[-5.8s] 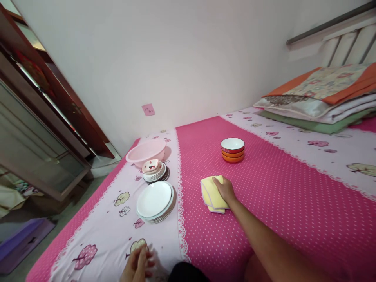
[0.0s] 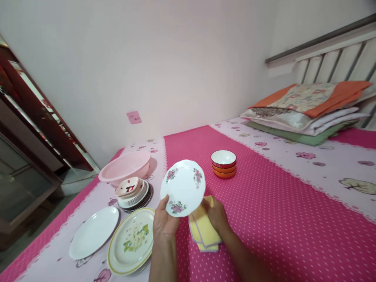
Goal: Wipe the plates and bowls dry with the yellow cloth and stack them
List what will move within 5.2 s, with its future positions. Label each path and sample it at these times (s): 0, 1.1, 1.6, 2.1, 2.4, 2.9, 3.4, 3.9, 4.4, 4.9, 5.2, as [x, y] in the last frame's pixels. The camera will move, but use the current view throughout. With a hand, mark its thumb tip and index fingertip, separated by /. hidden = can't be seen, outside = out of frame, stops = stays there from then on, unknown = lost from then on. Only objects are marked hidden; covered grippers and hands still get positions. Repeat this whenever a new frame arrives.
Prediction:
yellow cloth: [204, 227] [211, 225] [212, 214] [207, 197] [183, 206] [186, 212] [190, 208] [207, 190] [190, 212] [193, 210] [210, 191]
white plate with pink flowers: [183, 188] [171, 200] [165, 201] [170, 201] [176, 199] [178, 198] [187, 201] [196, 209] [171, 201] [190, 202] [196, 208]
left hand: [171, 195]/[171, 188] [159, 208]/[158, 196] [154, 208]/[152, 199] [158, 205]/[158, 196] [164, 202]/[176, 196] [165, 198]/[183, 205] [168, 204]/[178, 195] [177, 201]/[189, 191] [150, 205]/[158, 193] [170, 203]/[178, 197] [176, 201]/[188, 192]
right hand: [202, 198]/[204, 202] [209, 200]/[216, 203] [211, 209]/[213, 201] [197, 181]/[201, 179] [178, 226]/[174, 203] [175, 225]/[170, 218] [175, 221]/[166, 203] [193, 189]/[189, 176] [185, 207]/[180, 198] [178, 209]/[169, 200] [198, 188]/[192, 177]

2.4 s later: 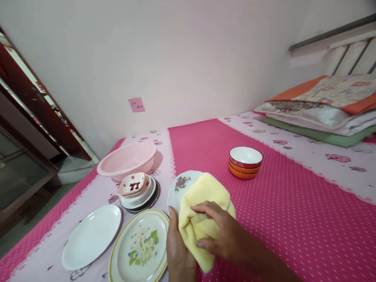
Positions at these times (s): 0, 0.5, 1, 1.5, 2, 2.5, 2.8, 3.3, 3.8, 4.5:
yellow cloth: [204, 215] [209, 224] [213, 217] [236, 196] [211, 222] [220, 222] [241, 198] [212, 208] [221, 205] [206, 216]
white plate with pink flowers: [192, 203] [197, 204] [204, 205] [218, 218] [184, 204] [208, 207] [219, 217] [217, 213] [189, 208] [207, 209]
left hand: [176, 206]/[192, 200] [180, 203]/[204, 213] [181, 208]/[193, 198] [193, 206]/[207, 194] [159, 210]/[168, 194] [183, 208]/[191, 200] [192, 206]/[206, 196] [183, 209]/[196, 199] [171, 206]/[176, 195] [179, 208]/[192, 206]
right hand: [201, 242]/[191, 210] [197, 242]/[188, 229] [192, 232]/[181, 209] [213, 192]/[207, 176] [203, 214]/[196, 202] [198, 219]/[186, 205] [219, 191]/[212, 177] [198, 215]/[183, 205] [222, 230]/[210, 234] [198, 221]/[186, 219]

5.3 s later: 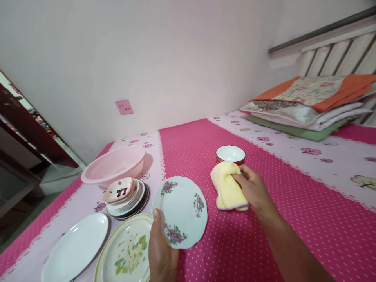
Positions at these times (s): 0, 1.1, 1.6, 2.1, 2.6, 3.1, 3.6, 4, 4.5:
yellow cloth: [229, 186] [225, 237] [225, 224] [198, 217] [222, 222] [215, 220] [188, 213] [205, 207] [195, 209]
white plate with pink flowers: [180, 212] [216, 253] [200, 234] [178, 210] [197, 227] [191, 228] [168, 210] [183, 211] [171, 210]
left hand: [162, 209]/[164, 198] [199, 225]/[200, 214] [178, 209]/[182, 205] [153, 212]/[158, 203] [169, 211]/[172, 200] [171, 211]/[169, 205] [144, 215]/[146, 208] [156, 207]/[157, 204] [149, 210]/[150, 205]
right hand: [232, 173]/[231, 172] [204, 221]/[213, 216] [206, 199]/[205, 197] [196, 188]/[192, 192] [206, 198]/[202, 196] [205, 205]/[196, 196] [187, 204]/[180, 199] [201, 199]/[195, 192] [193, 202]/[186, 193]

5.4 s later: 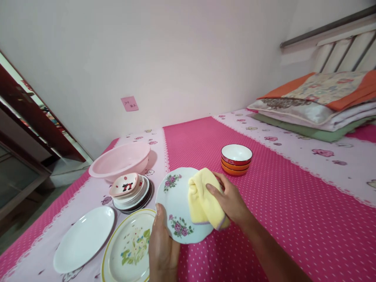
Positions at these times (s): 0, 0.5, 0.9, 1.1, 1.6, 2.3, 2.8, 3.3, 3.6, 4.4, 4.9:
yellow cloth: [206, 199] [207, 198] [212, 196] [204, 213] [217, 189] [228, 210] [235, 212] [210, 203] [201, 213] [210, 200] [200, 204]
white plate with pink flowers: [186, 205] [190, 204] [208, 211] [196, 208] [201, 217] [227, 248] [211, 232] [183, 206] [178, 202] [181, 206] [177, 191]
left hand: [161, 202]/[168, 192] [168, 202]/[174, 192] [177, 202]/[191, 192] [170, 204]/[184, 193] [179, 201]/[186, 196] [213, 216]/[220, 220] [184, 207]/[189, 205] [160, 205]/[162, 197] [159, 209]/[157, 201] [155, 205]/[156, 198] [158, 203]/[157, 196]
right hand: [206, 183]/[209, 174] [210, 193]/[205, 188] [202, 202]/[191, 194] [198, 234]/[191, 233] [221, 184]/[213, 180] [211, 219]/[209, 210] [220, 205]/[211, 199] [204, 185]/[200, 185] [201, 189]/[195, 191] [202, 190]/[196, 185] [195, 192]/[192, 188]

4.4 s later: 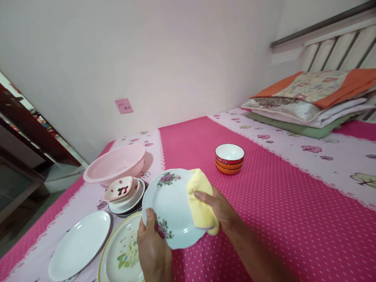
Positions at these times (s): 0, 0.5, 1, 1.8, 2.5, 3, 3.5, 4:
yellow cloth: [202, 201] [194, 205] [213, 191] [208, 193] [201, 194] stops
white plate with pink flowers: [175, 208] [172, 194] [187, 205] [180, 193] [169, 188] [180, 190] [192, 192] [168, 195]
left hand: [150, 209]/[151, 202] [152, 206]/[152, 200] [163, 203]/[164, 200] [160, 203]/[158, 196] [168, 213]/[164, 209] unknown
right hand: [194, 192]/[190, 186] [189, 194]/[187, 190] [205, 183]/[200, 179] [201, 190]/[199, 184] [201, 186]/[196, 184] unknown

